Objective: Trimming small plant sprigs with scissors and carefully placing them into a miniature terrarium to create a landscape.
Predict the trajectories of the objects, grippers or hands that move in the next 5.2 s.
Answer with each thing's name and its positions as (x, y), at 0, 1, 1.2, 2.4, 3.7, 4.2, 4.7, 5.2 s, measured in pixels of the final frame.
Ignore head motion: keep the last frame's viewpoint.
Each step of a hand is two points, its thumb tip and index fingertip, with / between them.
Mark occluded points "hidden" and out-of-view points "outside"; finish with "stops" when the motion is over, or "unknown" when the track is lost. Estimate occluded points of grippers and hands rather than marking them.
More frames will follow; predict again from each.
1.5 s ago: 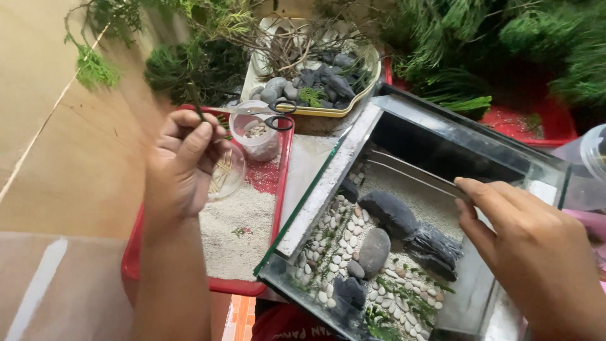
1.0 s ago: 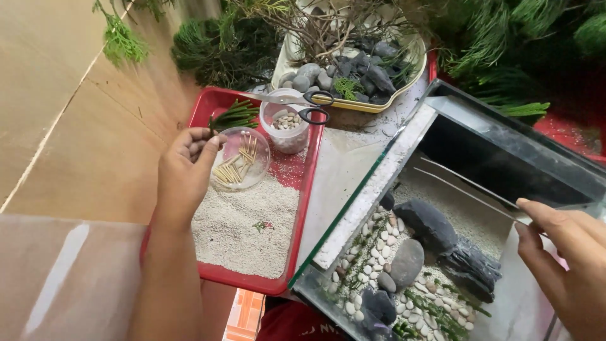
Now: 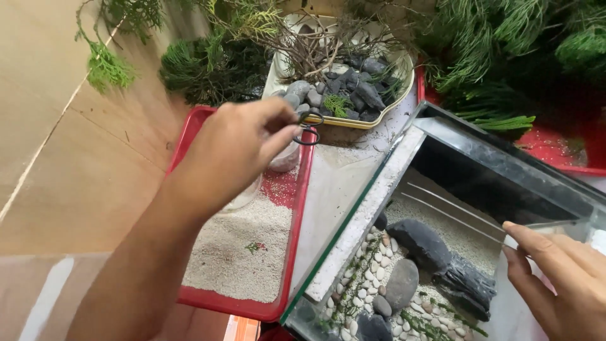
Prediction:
long metal tweezers: (483, 225) (487, 231) (487, 233) outside (582, 104) (514, 112) (550, 103) (587, 116)
short dark stem piece: hidden hidden hidden (564, 107) (559, 83) (559, 90) (558, 96) (558, 102)
left hand: (298, 135)/(296, 131) (362, 75)/(348, 66) (339, 69)/(326, 68) (558, 120)/(570, 99) (444, 164)/(459, 128) (451, 169)/(467, 125) stops
right hand: (510, 251)/(507, 223) (519, 259)/(513, 230) (518, 257)/(511, 229) (561, 115)/(556, 111) (560, 102)/(558, 109) (506, 111)/(495, 115) (538, 115)/(535, 118) (559, 123)/(558, 126)

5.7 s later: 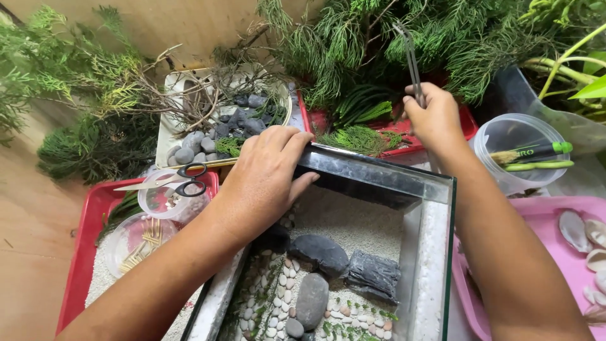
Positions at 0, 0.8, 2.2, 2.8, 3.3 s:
long metal tweezers: (419, 98) (357, 134) (315, 160) (293, 162) (298, 170)
green branched conifer sprig: (122, 208) (122, 208) (101, 228) (127, 247) (151, 252)
left hand: (316, 179)/(311, 138) (81, 214)/(83, 216) (71, 252)/(73, 250) (121, 284)/(122, 270) (137, 301)/(141, 282)
right hand: (407, 99)/(404, 94) (366, 140)/(363, 133) (331, 167)/(326, 147) (324, 158)/(300, 151) (305, 176)/(284, 149)

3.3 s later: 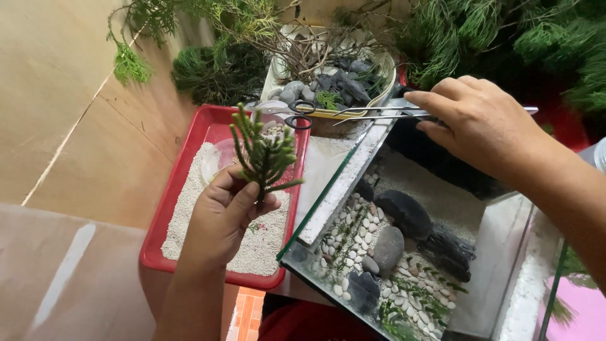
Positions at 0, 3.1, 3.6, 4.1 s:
long metal tweezers: (426, 112) (452, 103) stops
green branched conifer sprig: (262, 158) (408, 167) (397, 148) (379, 120)
right hand: (420, 125)/(408, 95) (401, 172)/(390, 158) (389, 159)/(396, 181) (357, 137)/(372, 158)

